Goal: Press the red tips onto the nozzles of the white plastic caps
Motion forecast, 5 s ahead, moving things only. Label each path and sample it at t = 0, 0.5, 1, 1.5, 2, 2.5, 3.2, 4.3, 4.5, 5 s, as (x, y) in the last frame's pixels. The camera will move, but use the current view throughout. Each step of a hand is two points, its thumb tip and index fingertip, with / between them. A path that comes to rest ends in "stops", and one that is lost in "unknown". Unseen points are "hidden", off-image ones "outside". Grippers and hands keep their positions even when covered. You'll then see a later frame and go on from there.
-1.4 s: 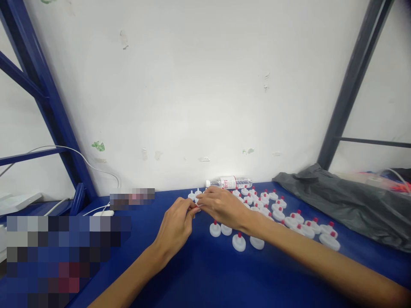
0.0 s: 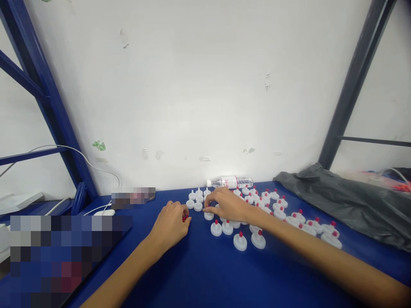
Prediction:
white plastic cap: hidden (206, 200) (203, 201) (200, 205) (198, 207) (203, 205) (209, 202) stops
white plastic cap: (207, 192) (207, 192) hidden hidden hidden hidden hidden (197, 199) (196, 201) (195, 204)
left hand: (188, 216)/(188, 218) (192, 207)/(195, 211) (193, 196)/(193, 197) (193, 202)/(198, 206) (193, 202)/(196, 214) (183, 209)/(184, 215) (185, 213)/(186, 217) (191, 194)/(191, 198) (192, 196)/(192, 200) (193, 199)/(189, 208)
right hand: (204, 208)/(206, 208) (205, 199)/(208, 207) (202, 206)/(199, 203) (206, 208)/(203, 213) (211, 210)/(200, 217) (209, 193)/(208, 199) (205, 193)/(206, 199) (198, 204)/(198, 204) (202, 204)/(200, 206) (214, 210)/(199, 215)

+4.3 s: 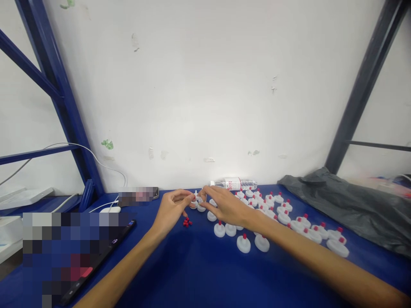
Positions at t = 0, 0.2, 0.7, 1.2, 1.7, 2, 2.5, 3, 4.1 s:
white plastic cap: (202, 199) (201, 201) (200, 204) (214, 190) hidden hidden hidden hidden hidden
left hand: (196, 194)/(196, 197) (197, 196)/(197, 200) (198, 199)/(194, 208) (197, 208)/(197, 211) (193, 220)/(193, 223) (193, 203)/(196, 204) (195, 201)/(197, 201) (195, 203)/(199, 203) (189, 216)/(189, 219)
right hand: (203, 204)/(203, 203) (206, 204)/(204, 206) (218, 210)/(203, 215) (214, 189)/(206, 188) (214, 194)/(216, 202) (206, 201)/(202, 203) (205, 211)/(200, 208) (206, 207)/(204, 208) (203, 212)/(204, 216)

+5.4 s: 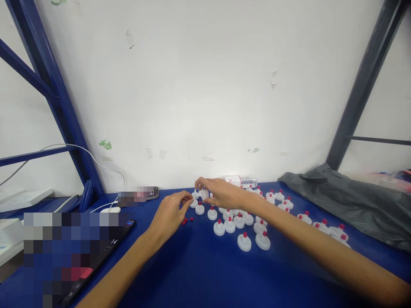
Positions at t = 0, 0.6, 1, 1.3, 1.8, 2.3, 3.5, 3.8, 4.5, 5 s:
white plastic cap: (203, 193) (198, 196) (196, 200) (202, 192) stops
white plastic cap: (203, 200) (203, 200) (203, 200) (203, 200) (203, 200) (203, 200) (194, 201) (195, 200) (205, 201) (205, 201)
left hand: (193, 200)/(196, 201) (191, 196)/(194, 196) (190, 198)/(194, 204) (194, 217)/(193, 215) (190, 206)/(193, 207) (188, 197)/(190, 197) (190, 197)/(192, 210) (193, 204)/(191, 205) (190, 204)/(191, 207) (187, 192)/(190, 192)
right hand: (205, 201)/(197, 191) (202, 201)/(194, 197) (205, 200)/(194, 203) (204, 189)/(201, 191) (203, 188)/(205, 193) (201, 189)/(202, 190) (210, 201)/(195, 203) (206, 196)/(195, 197) (201, 193)/(197, 194) (194, 203)/(193, 198)

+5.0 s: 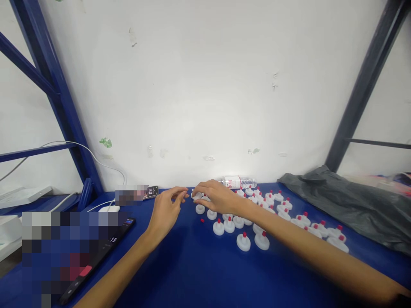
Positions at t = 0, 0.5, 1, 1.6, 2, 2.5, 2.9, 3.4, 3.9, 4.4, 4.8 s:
white plastic cap: (198, 196) (194, 194) (191, 198) (183, 209) (184, 207) (183, 207) (182, 207) (182, 207) (182, 207) hidden hidden
white plastic cap: hidden hidden hidden (194, 195) (199, 188) (199, 185) (220, 202) (217, 213) (213, 215) (197, 215) (190, 219)
small red tip: (202, 221) (202, 221) (202, 221) (202, 221) (202, 221) (205, 214) (198, 203) (216, 213) hidden hidden hidden
left hand: (187, 191)/(190, 191) (191, 191)/(191, 189) (191, 192)/(197, 193) (187, 199)/(191, 203) (188, 205)/(192, 202) (205, 216)/(207, 217) (201, 206)/(204, 203) (211, 215)/(216, 215) (205, 216)/(208, 229) (197, 206)/(195, 214) (188, 198)/(189, 192)
right hand: (194, 202)/(193, 197) (195, 199)/(196, 198) (191, 201)/(194, 197) (195, 198)/(190, 195) (195, 190)/(194, 188) (199, 187)/(193, 185) (220, 207)/(213, 195) (221, 219)/(210, 211) (229, 221)/(209, 218) (256, 170)/(248, 171) (285, 172)/(277, 183)

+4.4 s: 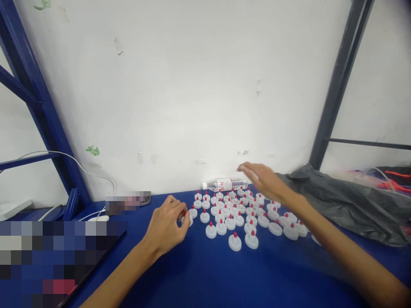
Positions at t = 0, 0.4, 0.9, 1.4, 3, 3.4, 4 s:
white plastic cap: (189, 220) (182, 224) (187, 227) (192, 230) stops
white plastic cap: (320, 239) (320, 239) (306, 246) (304, 252) stops
left hand: (188, 211)/(186, 220) (180, 204)/(181, 197) (199, 208)/(195, 195) (195, 205)/(197, 194) (184, 207)/(172, 215) (183, 205)/(172, 215) (174, 218)/(178, 207)
right hand: (244, 173)/(237, 174) (272, 172)/(266, 183) (251, 176)/(246, 182) (253, 175)/(248, 177) unknown

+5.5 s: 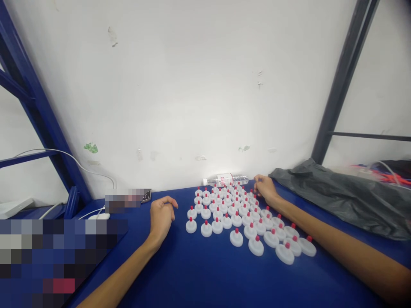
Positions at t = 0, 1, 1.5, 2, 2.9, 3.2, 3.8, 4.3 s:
left hand: (170, 212)/(177, 207) (169, 211)/(177, 202) (171, 211)/(174, 211) (176, 216)/(181, 218) (182, 218)/(187, 219) (181, 219)/(188, 220) (182, 214)/(187, 214) (191, 214)/(191, 218)
right hand: (250, 178)/(250, 177) (259, 181)/(255, 177) (252, 185)/(247, 183) (258, 182)/(252, 179) (256, 184)/(248, 182) stops

